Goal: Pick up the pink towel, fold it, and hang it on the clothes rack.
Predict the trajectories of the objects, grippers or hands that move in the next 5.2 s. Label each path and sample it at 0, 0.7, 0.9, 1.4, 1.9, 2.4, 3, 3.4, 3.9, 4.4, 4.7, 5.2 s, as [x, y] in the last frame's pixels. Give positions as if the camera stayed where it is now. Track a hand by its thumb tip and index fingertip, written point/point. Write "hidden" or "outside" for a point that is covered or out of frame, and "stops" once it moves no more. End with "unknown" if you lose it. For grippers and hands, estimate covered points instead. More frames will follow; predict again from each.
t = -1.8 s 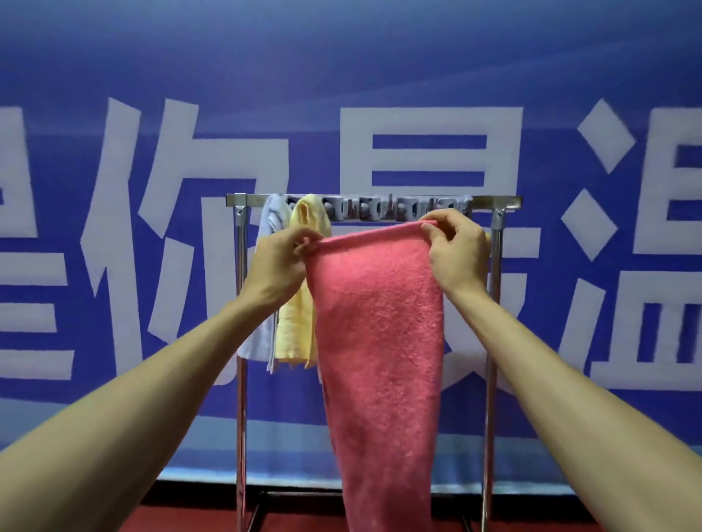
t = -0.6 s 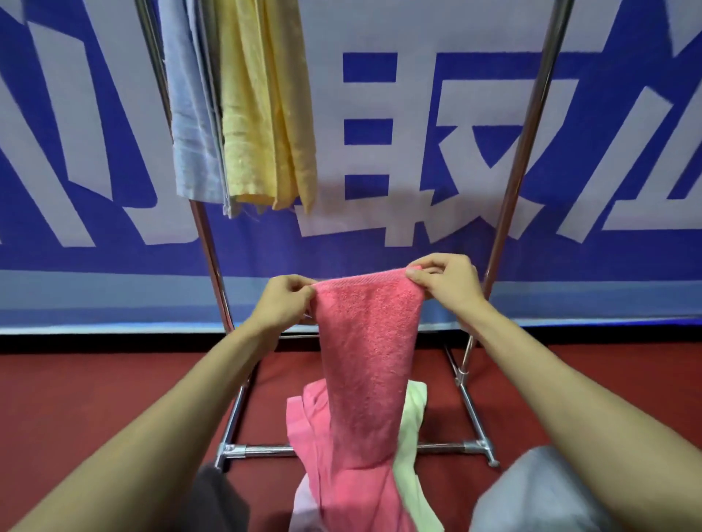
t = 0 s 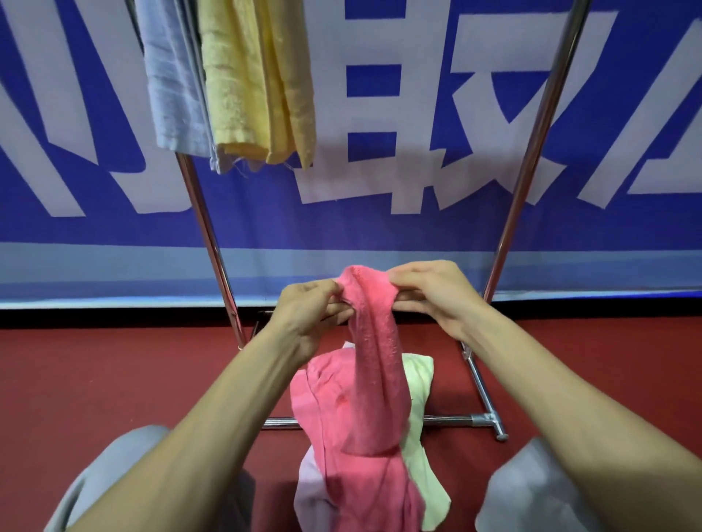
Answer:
pink towel: [377, 367] [372, 382] [370, 371] [374, 367] [369, 355] [366, 354] [393, 243] [410, 137] [420, 173] [393, 218] [382, 256] [368, 305]
left hand: [343, 289]/[350, 293] [363, 290]/[353, 283] [345, 312]/[348, 270] [343, 318]/[355, 264] [371, 280]/[355, 285] [372, 251]/[369, 247] outside outside outside outside [268, 11]/[310, 53] [346, 255]/[354, 275]
right hand: [389, 283]/[384, 281] [365, 285]/[356, 284] [373, 280]/[364, 276] [381, 277]/[378, 272] [399, 269]/[385, 261] [400, 263]/[394, 254] outside outside outside [434, 4]/[412, 21] [389, 62]/[376, 58] [386, 213]/[383, 209]

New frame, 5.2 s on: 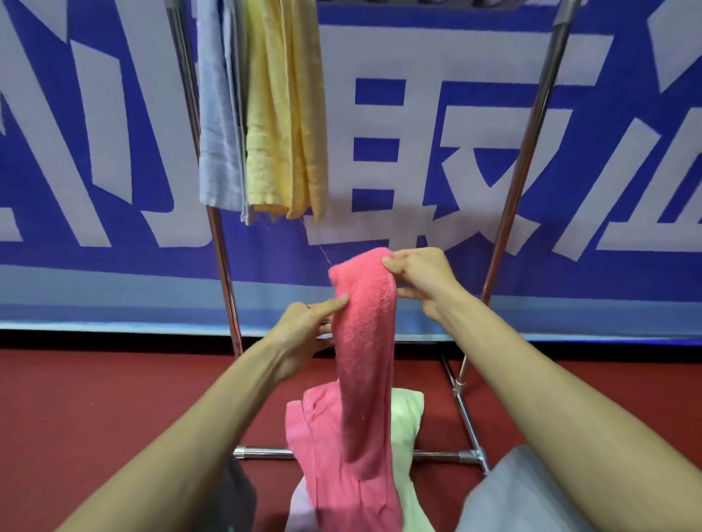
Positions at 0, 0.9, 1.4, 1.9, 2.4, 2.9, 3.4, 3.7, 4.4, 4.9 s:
pink towel: [365, 340] [357, 360] [341, 367] [371, 358] [382, 351] [356, 331] [353, 356] [357, 357] [401, 352] [372, 349]
left hand: [349, 298]/[355, 315] [340, 291]/[325, 287] [313, 297]/[297, 295] [358, 315]/[358, 337] [368, 297]/[367, 296] [344, 273]/[341, 272] [328, 295]/[325, 298] [329, 306]/[324, 312] [384, 342]/[385, 338] [365, 313]/[375, 310]
right hand: [383, 264]/[380, 262] [384, 291]/[356, 319] [351, 342]/[353, 336] [386, 305]/[382, 300] [398, 294]/[384, 292] [382, 278]/[372, 272] [363, 333]/[362, 329] [372, 325]/[371, 322] [410, 303]/[408, 297] [394, 306]/[380, 315]

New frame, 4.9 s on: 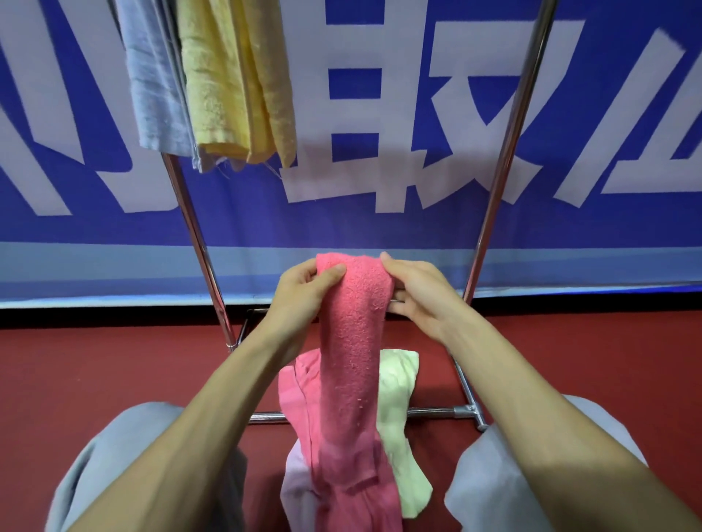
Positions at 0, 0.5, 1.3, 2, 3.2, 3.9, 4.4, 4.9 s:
pink towel: [353, 307] [338, 308] [382, 268] [352, 86] outside outside [314, 17] outside
left hand: [342, 267]/[354, 264] [328, 272]/[334, 273] [373, 207]/[386, 212] outside outside outside outside outside
right hand: [376, 258]/[362, 270] [356, 279]/[366, 248] [420, 207]/[425, 233] outside/[369, 25] outside outside outside outside

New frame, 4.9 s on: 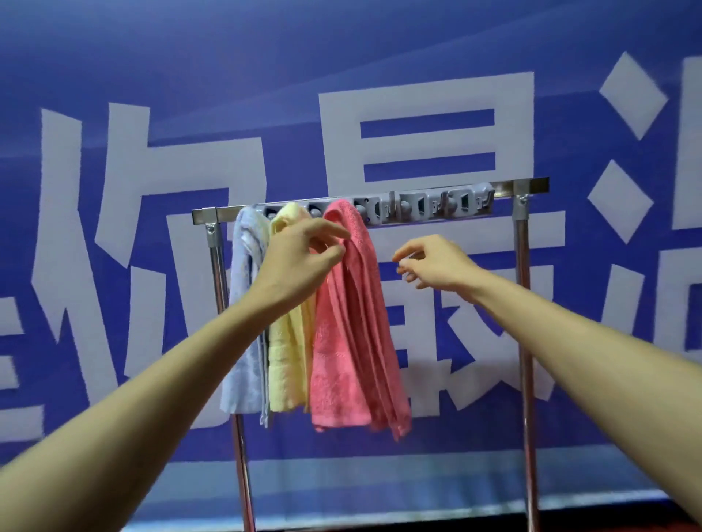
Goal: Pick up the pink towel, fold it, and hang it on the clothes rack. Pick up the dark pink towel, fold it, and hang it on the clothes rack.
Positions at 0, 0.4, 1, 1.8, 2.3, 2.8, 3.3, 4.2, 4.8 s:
left hand: [343, 245]/[354, 236] [419, 483]/[429, 473] outside outside outside outside outside outside outside
right hand: [404, 264]/[392, 262] [457, 439]/[447, 440] outside outside outside outside outside outside outside

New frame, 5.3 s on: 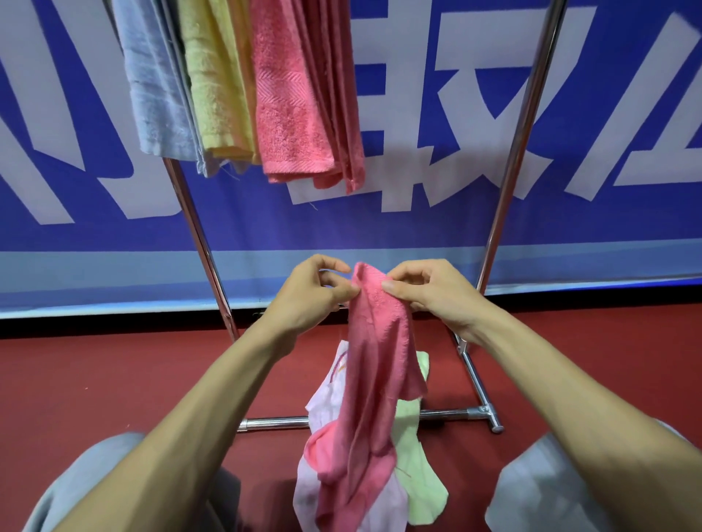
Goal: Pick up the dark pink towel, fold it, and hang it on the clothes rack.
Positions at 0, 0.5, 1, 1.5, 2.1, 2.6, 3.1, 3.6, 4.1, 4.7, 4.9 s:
dark pink towel with white label: [367, 400] [373, 397] [344, 374] [307, 379] [334, 398] [355, 400] [371, 400] [363, 393] [347, 400] [349, 373] [356, 374]
left hand: [361, 287]/[352, 274] [355, 276]/[365, 285] [281, 226]/[292, 231] [223, 227]/[229, 228] [285, 239]/[285, 237] [347, 276]/[345, 277] [378, 278]/[382, 279] [365, 272]/[369, 275] [340, 268]/[345, 268] [307, 247]/[304, 241] [310, 245]/[304, 242]
right hand: [379, 288]/[378, 291] [383, 295]/[383, 296] [378, 319]/[384, 321] [386, 344]/[385, 350] [390, 311]/[377, 305] [374, 286]/[374, 288] [378, 277]/[381, 282] [383, 325]/[370, 288] [378, 338]/[380, 337] [402, 272]/[412, 267] [411, 256]/[418, 250]

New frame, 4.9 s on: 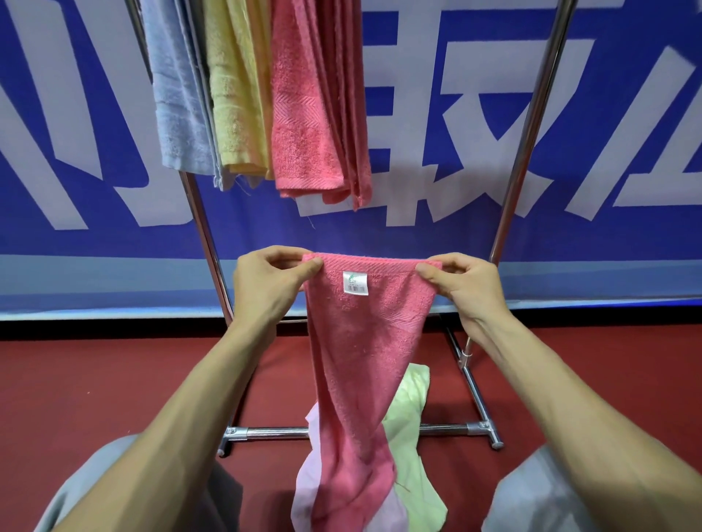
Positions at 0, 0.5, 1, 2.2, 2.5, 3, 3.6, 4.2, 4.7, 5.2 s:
dark pink towel with white label: [360, 384] [358, 374] [365, 245] [391, 267] [381, 352] [374, 400] [375, 415] [378, 420] [372, 419] [380, 405]
left hand: [319, 258]/[313, 255] [318, 240]/[317, 237] outside [317, 35]/[309, 33] [332, 220]/[328, 217] [345, 289]/[342, 288] [381, 306]/[375, 300] [345, 347]/[364, 294] [361, 335]/[348, 277] [380, 297]/[375, 299]
right hand: [415, 271]/[422, 265] [428, 237]/[426, 224] outside [481, 34]/[479, 23] [441, 216]/[440, 213] [415, 285]/[409, 282] [387, 308]/[384, 305] [383, 303]/[386, 301] [383, 312]/[375, 305] [394, 312]/[383, 292]

